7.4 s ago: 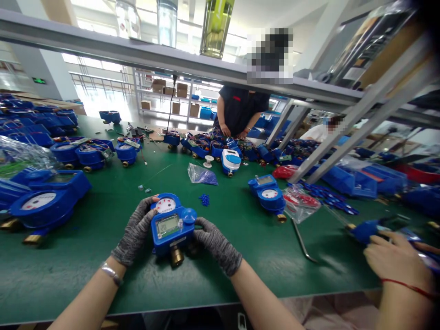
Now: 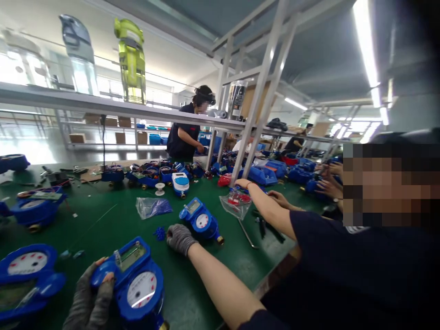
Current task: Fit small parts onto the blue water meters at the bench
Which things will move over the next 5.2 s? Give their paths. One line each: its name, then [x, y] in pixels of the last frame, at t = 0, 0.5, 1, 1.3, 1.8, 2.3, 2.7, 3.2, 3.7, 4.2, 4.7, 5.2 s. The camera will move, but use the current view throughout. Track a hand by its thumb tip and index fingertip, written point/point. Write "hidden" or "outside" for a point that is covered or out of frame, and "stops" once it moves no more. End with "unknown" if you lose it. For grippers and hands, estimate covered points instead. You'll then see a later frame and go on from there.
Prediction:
blue water meter with brass fittings: [134, 278] [134, 281] [134, 285] [123, 291] [118, 291] [122, 282] [129, 289] [120, 288] [120, 286] [119, 286] [121, 284] [121, 283]
right hand: [169, 239]/[168, 237] [168, 240]/[168, 238] [163, 234]/[162, 234] [122, 291]/[124, 294] [109, 307]/[110, 306] [112, 313]/[111, 310] [145, 295]/[144, 272] [168, 241]/[168, 238] [171, 244]/[171, 245] [175, 253]/[175, 253] [152, 276]/[149, 278] [148, 276]/[151, 280]

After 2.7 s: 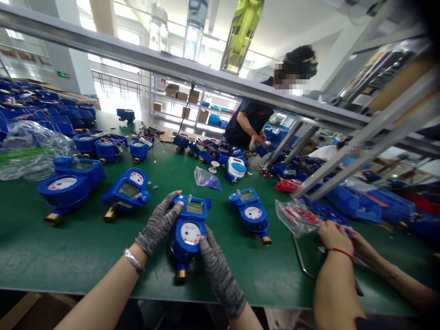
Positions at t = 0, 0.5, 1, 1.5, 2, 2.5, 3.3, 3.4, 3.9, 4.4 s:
blue water meter with brass fittings: [190, 227] [182, 223] [182, 222] [182, 222] [182, 221] [183, 220] [184, 221] [182, 222] [179, 222] [185, 218]
left hand: [181, 202]/[181, 192] [181, 236]/[177, 207] [178, 235]/[179, 207] [177, 235]/[179, 207] [178, 235]/[179, 207] [178, 234]/[180, 206] [176, 233]/[181, 206] [172, 234]/[182, 208] [163, 218]/[180, 215] [184, 204]/[189, 208]
right hand: [201, 239]/[199, 223] [215, 212]/[215, 210] [217, 216]/[216, 216] [218, 224]/[217, 225] [202, 230]/[200, 230] [200, 228]/[200, 232] [194, 232]/[192, 233] [195, 236]/[191, 235] [214, 208]/[214, 208] [214, 216]/[213, 218]

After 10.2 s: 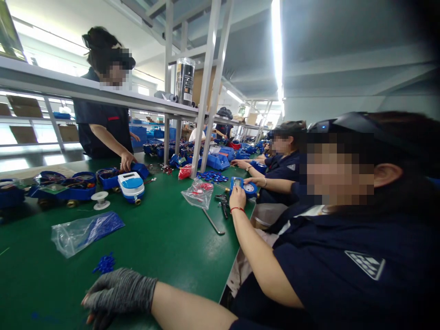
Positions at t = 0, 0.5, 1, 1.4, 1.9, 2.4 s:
right hand: [82, 315]/[86, 307] [80, 305]/[82, 307] [91, 282]/[89, 288] [122, 262]/[118, 257] [114, 262]/[114, 261] [116, 262]/[114, 259]

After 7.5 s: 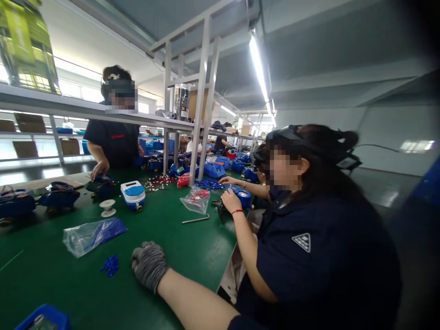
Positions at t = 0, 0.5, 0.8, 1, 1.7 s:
right hand: [132, 262]/[134, 259] [132, 261]/[133, 259] [129, 259]/[129, 259] outside outside

